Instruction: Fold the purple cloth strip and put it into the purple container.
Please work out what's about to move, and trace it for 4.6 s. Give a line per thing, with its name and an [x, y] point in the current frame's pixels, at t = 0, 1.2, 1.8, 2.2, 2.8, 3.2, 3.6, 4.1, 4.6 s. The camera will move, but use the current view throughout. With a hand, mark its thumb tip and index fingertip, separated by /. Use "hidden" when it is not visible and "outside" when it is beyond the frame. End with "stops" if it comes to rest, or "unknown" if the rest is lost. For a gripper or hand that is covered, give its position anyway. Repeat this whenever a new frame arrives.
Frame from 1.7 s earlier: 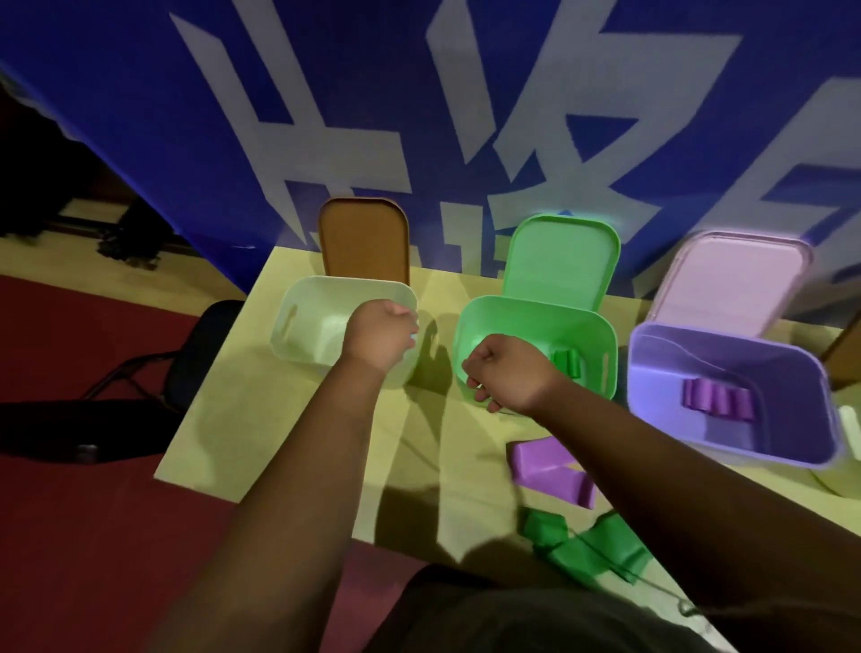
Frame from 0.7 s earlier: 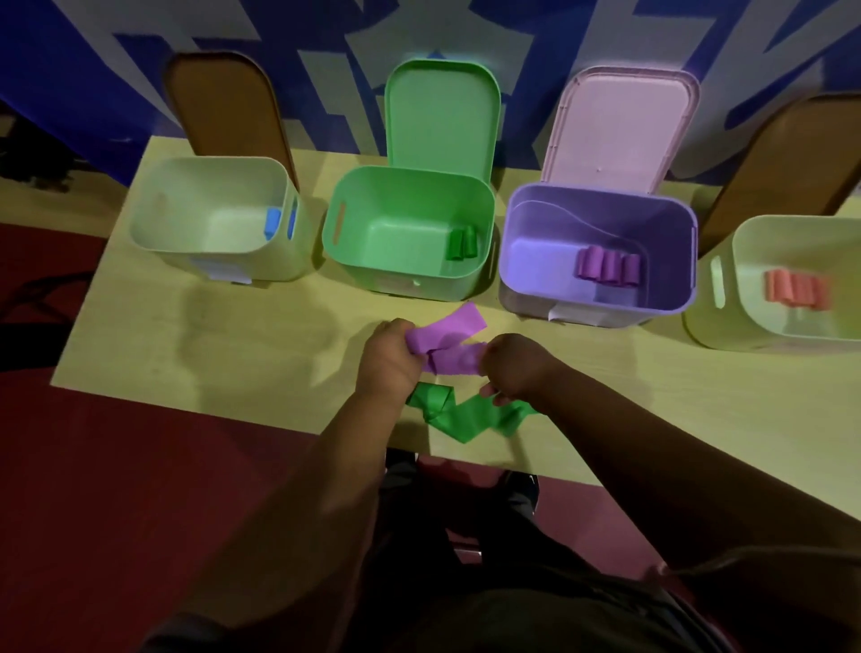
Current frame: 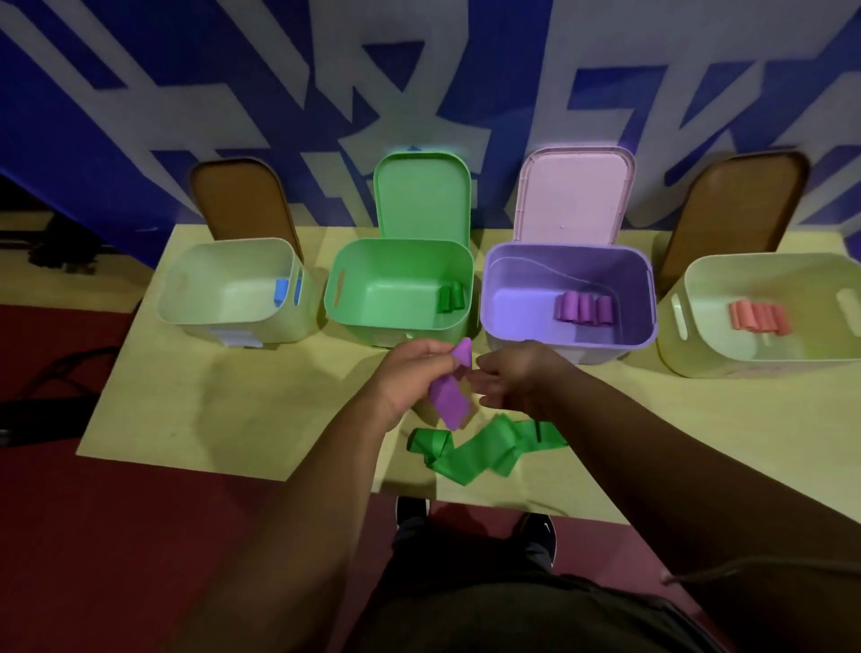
purple cloth strip: [451, 388] [480, 118] [455, 167] [494, 130] [381, 110] [276, 155] [281, 121] [305, 125] [330, 100]
left hand: [454, 363]/[458, 352] [480, 23]/outside [389, 45]/[417, 36] outside outside outside [197, 107]/[203, 28] outside outside
right hand: [482, 372]/[475, 379] outside [664, 2]/outside [696, 32]/[644, 13] [432, 155]/[386, 87] [277, 86]/[265, 102] [273, 13]/outside outside outside

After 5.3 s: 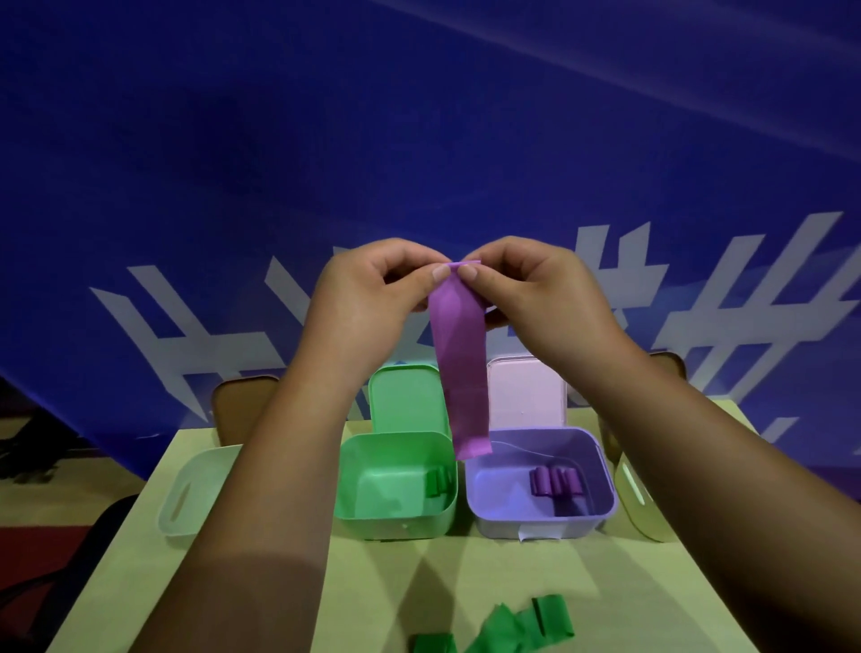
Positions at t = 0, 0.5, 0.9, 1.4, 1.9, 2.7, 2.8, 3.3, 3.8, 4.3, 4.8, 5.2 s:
purple cloth strip: [461, 359] [491, 362] [486, 370] [493, 365] [491, 382] [471, 367] [467, 366] [463, 367] [462, 396] [464, 409] [458, 421] [460, 431]
left hand: [440, 269]/[449, 264] [463, 267]/[471, 266] [470, 288]/[471, 277] [467, 286]/[472, 271] [462, 301]/[468, 286] [440, 308]/[448, 265] [438, 308]/[443, 262] [432, 317]/[435, 274] [437, 312]/[432, 284] [434, 321]/[435, 308] [423, 317]/[432, 328] [423, 329]/[426, 333]
right hand: [471, 268]/[463, 273] [498, 271]/[487, 268] [495, 276]/[491, 278] [501, 279]/[500, 276] [488, 294]/[484, 295] [464, 286]/[455, 280] [465, 288]/[453, 278] [450, 290]/[445, 286] [449, 289]/[453, 313] [454, 290]/[455, 340] [446, 298]/[457, 352] [449, 308]/[448, 353]

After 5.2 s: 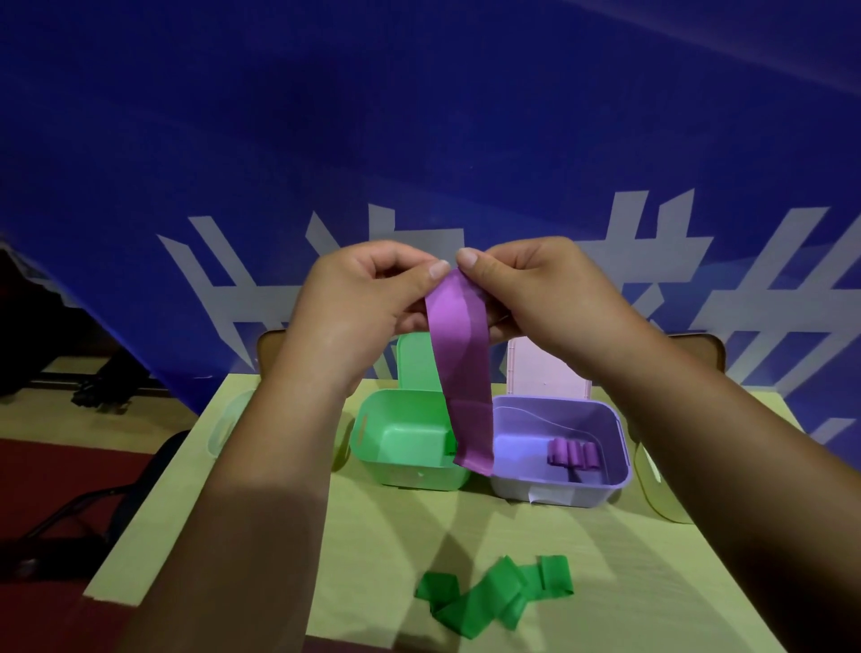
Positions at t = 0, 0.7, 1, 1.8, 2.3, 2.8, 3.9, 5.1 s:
purple cloth strip: [464, 368] [489, 381] [503, 382] [534, 360] [543, 320] [553, 312] [569, 304] [565, 312]
left hand: [436, 270]/[440, 274] [466, 297]/[464, 283] [483, 306]/[483, 276] [526, 280]/[521, 261] [519, 231]/[516, 215] [529, 206]/[528, 208] [546, 237]/[543, 221] [544, 246]/[541, 220]
right hand: [462, 250]/[460, 296] [494, 275]/[477, 297] [511, 293]/[496, 286] [553, 278]/[543, 260] [541, 265]/[540, 246] [552, 260]/[547, 246] [571, 232]/[560, 220] [582, 230]/[569, 223]

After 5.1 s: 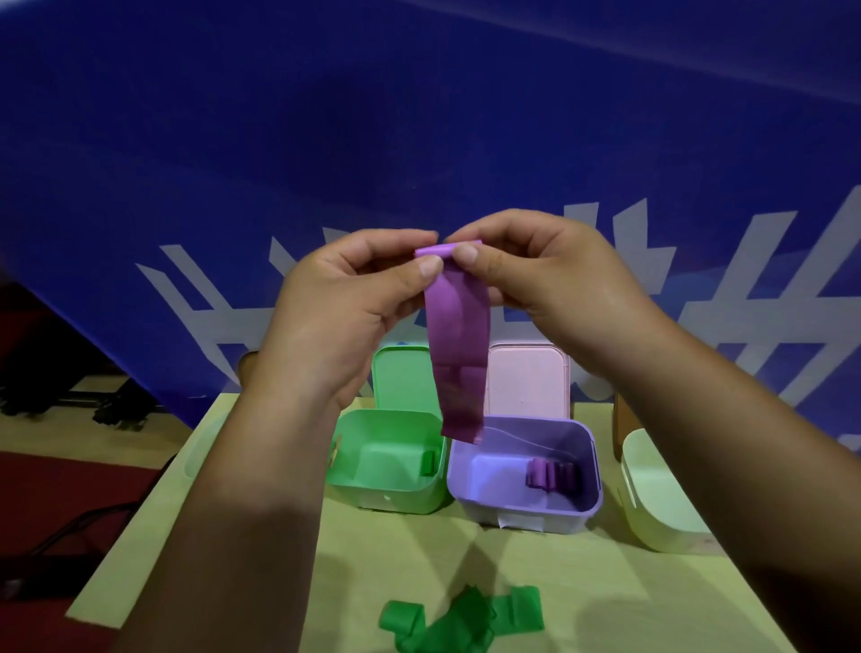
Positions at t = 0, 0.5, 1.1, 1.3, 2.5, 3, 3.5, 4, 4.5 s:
purple cloth strip: [457, 339] [462, 355] [451, 384] [440, 370] [476, 379] [475, 365] [470, 339] [473, 315] [473, 320]
left hand: [430, 272]/[429, 245] [428, 275]/[436, 259] [406, 280]/[418, 255] [405, 280]/[415, 258] [433, 299]/[431, 281] [439, 291]/[429, 258] [444, 273]/[440, 252] [450, 259]/[449, 242] [444, 265]/[444, 246]
right hand: [465, 254]/[456, 247] [477, 263]/[462, 269] [470, 255]/[453, 268] [463, 258]/[445, 274] [472, 297]/[472, 281] [480, 281]/[470, 261] [480, 261]/[468, 243] [479, 259]/[469, 241] [474, 256]/[465, 245]

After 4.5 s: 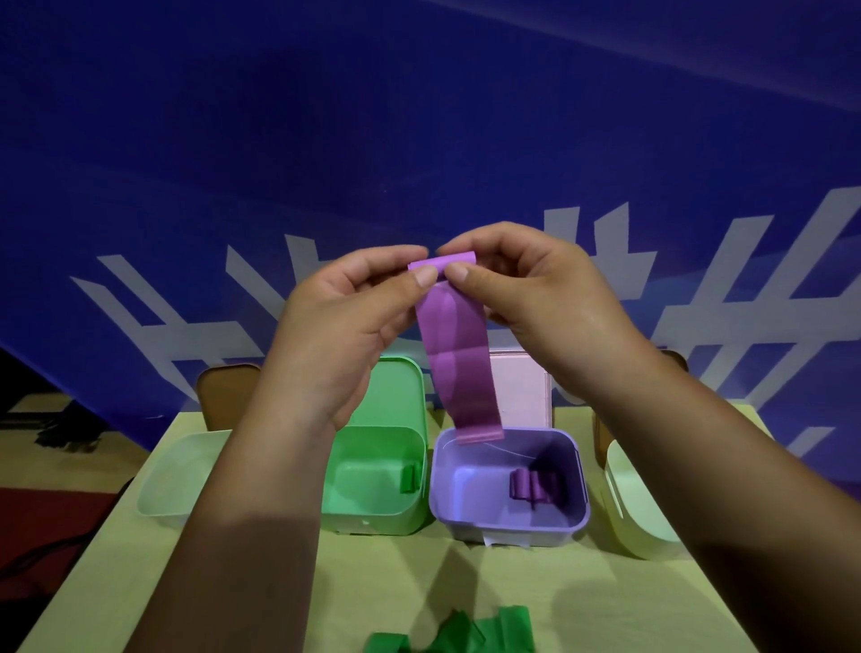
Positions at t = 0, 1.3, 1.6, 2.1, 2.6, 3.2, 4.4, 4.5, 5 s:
purple cloth strip: [457, 345] [461, 341] [465, 342] [443, 334] [439, 323] [423, 335] [407, 378] [406, 387] [397, 399]
left hand: [423, 284]/[423, 262] [436, 290]/[441, 270] [431, 303]/[439, 273] [419, 302]/[411, 286] [414, 294]/[411, 290] [415, 294]/[405, 291] [394, 343]/[385, 304] [393, 345]/[385, 310] [384, 351]/[375, 319]
right hand: [458, 273]/[447, 261] [482, 282]/[472, 257] [481, 288]/[469, 268] [462, 275]/[455, 236] [467, 263]/[451, 248] [459, 263]/[440, 261] [439, 276]/[435, 330] [421, 291]/[419, 337] [423, 337]/[397, 314]

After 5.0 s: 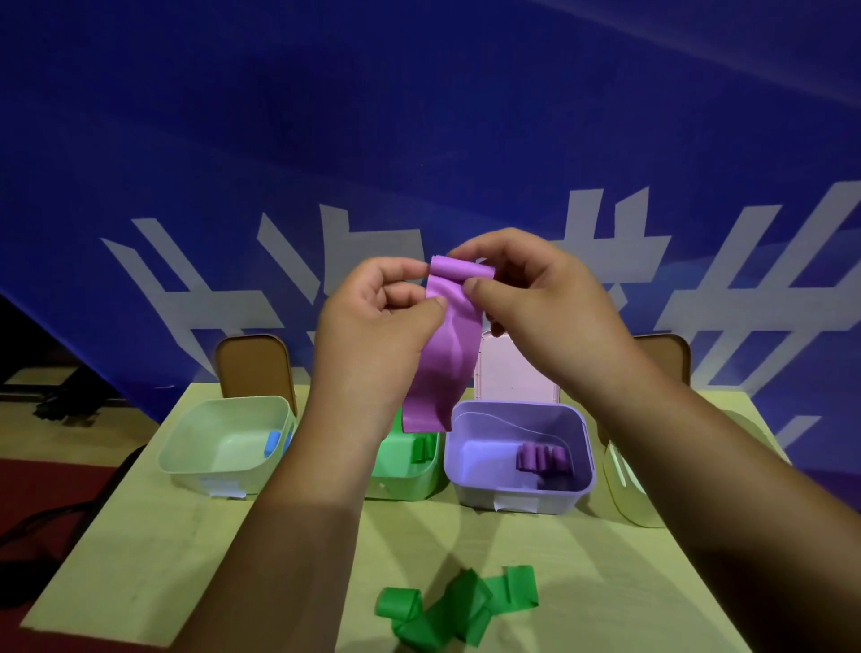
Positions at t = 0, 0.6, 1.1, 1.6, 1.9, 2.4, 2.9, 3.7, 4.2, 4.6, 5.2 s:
purple cloth strip: [449, 342] [437, 350] [446, 345] [439, 322] [446, 317] [454, 311] [456, 308] [447, 315] [425, 321] [404, 325] [366, 311]
left hand: [438, 299]/[432, 269] [426, 303]/[416, 271] [427, 304]/[419, 272] [425, 278]/[424, 256] [425, 266]/[423, 242] [442, 264]/[432, 240] [445, 275]/[431, 241] [430, 288]/[419, 254] [403, 293]/[400, 263] [377, 303]/[372, 270] [344, 304]/[343, 266]
right hand: [475, 287]/[454, 264] [455, 283]/[441, 260] [457, 300]/[444, 278] [453, 284]/[448, 261] [465, 259]/[445, 255] [472, 263]/[458, 244] [466, 259]/[456, 254] [450, 270]/[451, 255] [433, 277]/[432, 263] [412, 278]/[407, 274] [387, 275]/[372, 275]

